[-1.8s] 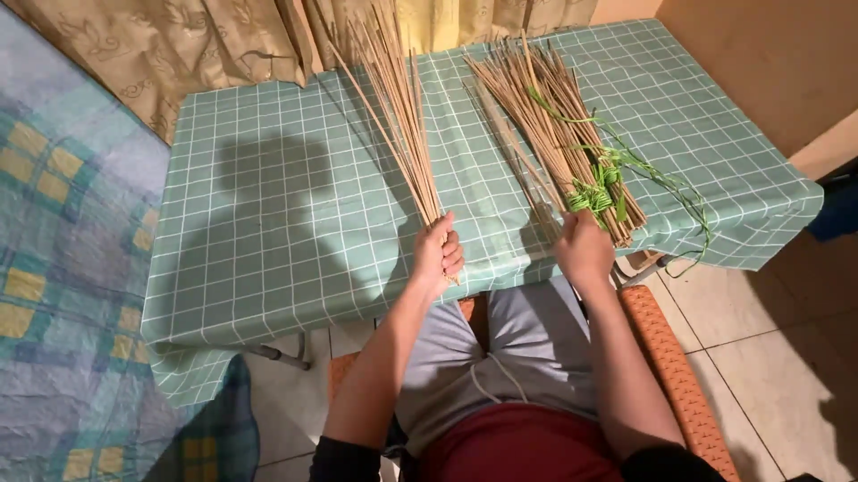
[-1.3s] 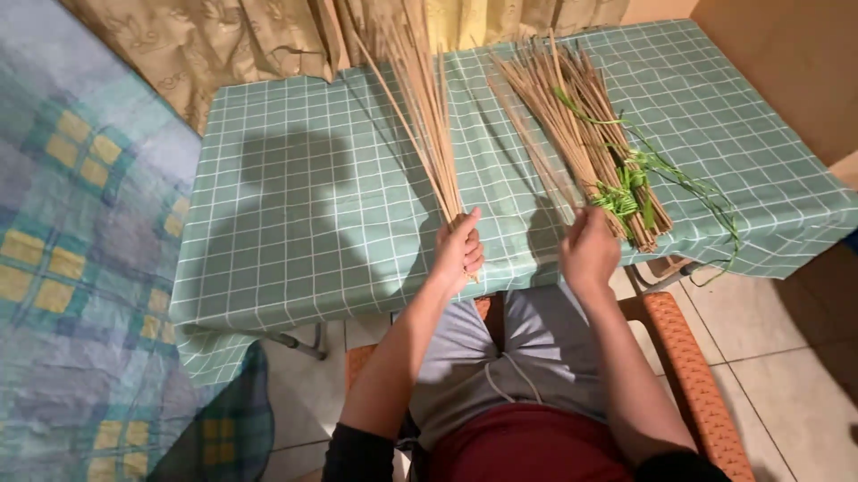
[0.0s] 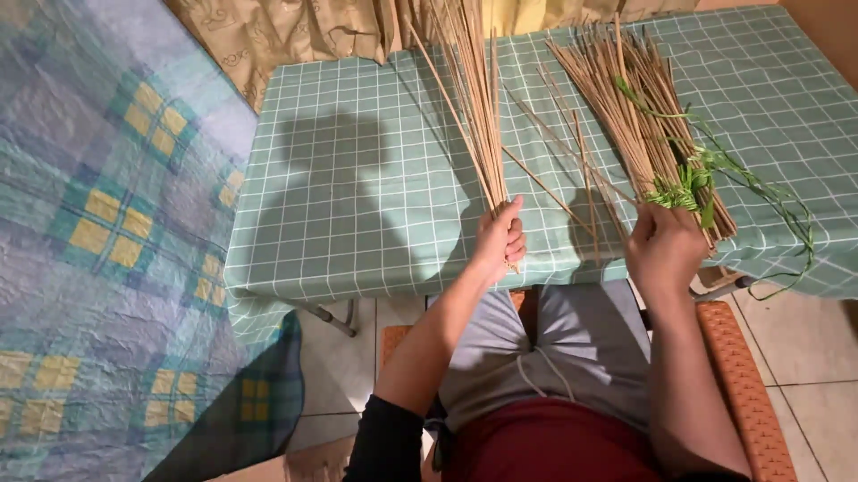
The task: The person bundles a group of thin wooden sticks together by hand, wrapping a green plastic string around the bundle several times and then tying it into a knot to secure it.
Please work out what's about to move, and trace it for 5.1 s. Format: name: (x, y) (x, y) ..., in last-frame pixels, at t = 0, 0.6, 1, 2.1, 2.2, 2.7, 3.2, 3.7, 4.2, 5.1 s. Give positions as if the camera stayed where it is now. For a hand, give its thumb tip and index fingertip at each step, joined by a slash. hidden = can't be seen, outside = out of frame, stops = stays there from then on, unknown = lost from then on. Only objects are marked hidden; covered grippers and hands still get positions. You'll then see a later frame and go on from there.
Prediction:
large bunch of thin wooden sticks: (480, 131) (475, 128) (500, 126) (470, 130) (470, 131) (453, 138) (463, 124) (496, 111) (489, 121) (468, 123)
small bunch of thin wooden sticks: (581, 181) (581, 181) (581, 181) (581, 181) (581, 181) (581, 181) (581, 181) (581, 181) (581, 181) (566, 156)
left hand: (524, 199)/(511, 221) (507, 192)/(526, 202) (533, 205)/(528, 228) (514, 196)/(514, 226) (512, 195)/(511, 225) (520, 200)/(501, 222) (518, 227)/(509, 218) (526, 237)/(522, 228) (527, 223)/(509, 234) (526, 214)/(511, 214)
right hand: (649, 208)/(642, 205) (527, 239)/(518, 253) (530, 251)/(526, 263) (539, 302)/(532, 284) (529, 297)/(523, 281) (515, 283)/(523, 270) (494, 230)/(534, 169) (485, 143)/(485, 136) (483, 143)/(494, 123) (592, 220)/(606, 211)

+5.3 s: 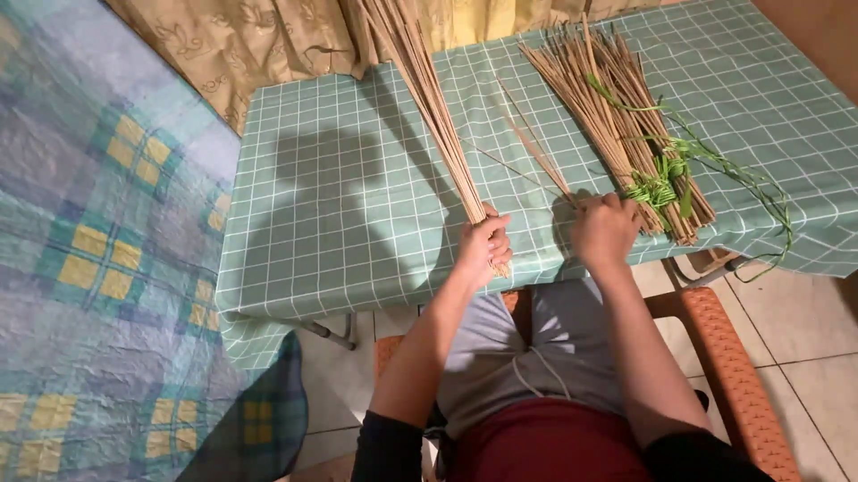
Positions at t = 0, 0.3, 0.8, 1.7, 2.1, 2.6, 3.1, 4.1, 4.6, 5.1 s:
large bunch of thin wooden sticks: (444, 131) (442, 132) (440, 132) (455, 132) (485, 146) (470, 128) (495, 122) (520, 142) (461, 174) (509, 161)
small bunch of thin wooden sticks: (540, 158) (522, 163) (525, 157) hidden hidden hidden hidden hidden hidden hidden
left hand: (510, 219)/(496, 218) (509, 219)/(495, 218) (510, 222)/(496, 219) (513, 201)/(500, 218) (530, 201)/(517, 217) (523, 156)/(518, 197) (570, 191)/(564, 219) (561, 248)/(554, 255) (561, 264)/(558, 247) (563, 252)/(556, 258)
right hand: (584, 220)/(588, 209) (578, 214)/(591, 210) (582, 208)/(588, 210) (501, 253)/(501, 240) (519, 248)/(525, 232) (614, 239)/(585, 241) (581, 207)/(575, 204) (502, 170)/(491, 159) (489, 212)/(478, 196) (539, 152)/(525, 125)

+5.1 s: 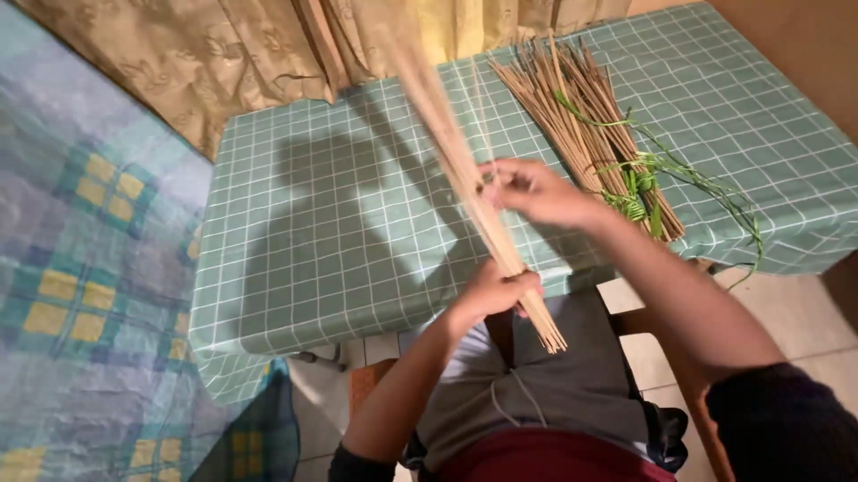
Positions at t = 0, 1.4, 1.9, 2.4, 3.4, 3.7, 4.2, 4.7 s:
large bunch of thin wooden sticks: (469, 187) (365, 260) (359, 255) (332, 258) (312, 265) (310, 252) (287, 223) (329, 234)
green plastic string: (704, 183) (579, 207) (459, 211) (436, 251) (429, 245) (461, 256) (423, 180) (475, 269)
left hand: (530, 276)/(524, 281) (434, 229)/(452, 230) (430, 221)/(447, 211) (403, 214)/(430, 212) (403, 220)/(420, 201) (440, 244)/(451, 231) (396, 169)/(402, 164) (457, 251)/(464, 248)
right hand: (493, 181)/(477, 156) (506, 190)/(496, 203) (477, 239)/(471, 263) (458, 276)/(446, 269) (447, 300)/(444, 291) (481, 222)/(475, 231) (456, 293)/(477, 293) (505, 197)/(479, 192)

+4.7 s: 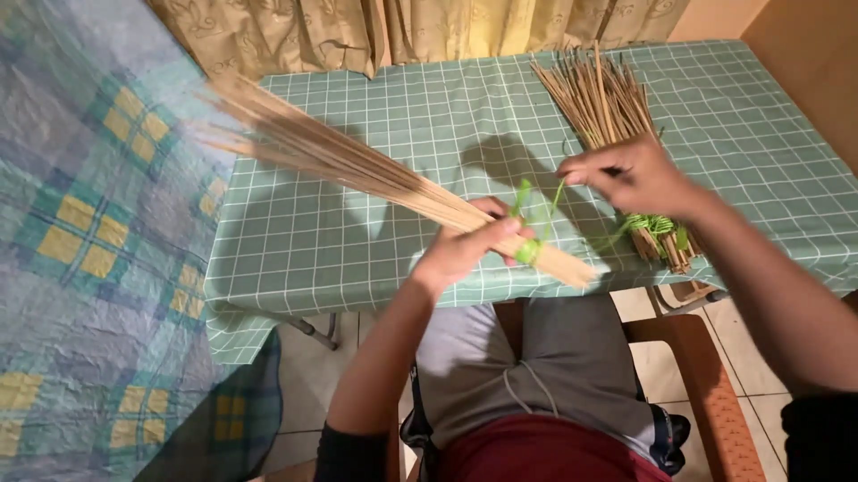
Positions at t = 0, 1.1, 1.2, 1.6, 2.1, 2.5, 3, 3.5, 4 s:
large bunch of thin wooden sticks: (399, 187) (382, 177) (367, 159) (366, 168) (412, 184) (390, 173) (412, 163) (373, 195) (422, 215)
green plastic string: (530, 248) (526, 214) (514, 187) (476, 223) (515, 229) (517, 246) (530, 221) (497, 207) (538, 232)
left hand: (524, 224)/(526, 224) (493, 172)/(496, 172) (481, 143)/(480, 144) (476, 211)/(472, 208) (492, 186)/(492, 185) (510, 222)/(504, 218) (514, 180)/(510, 184) (478, 181)/(476, 187) (511, 209)/(507, 208)
right hand: (567, 186)/(544, 176) (520, 293)/(503, 292) (484, 355)/(475, 350) (578, 216)/(582, 231) (516, 291)/(518, 291) (564, 239)/(578, 239) (515, 331)/(530, 334) (581, 222)/(548, 219) (549, 236)/(539, 240)

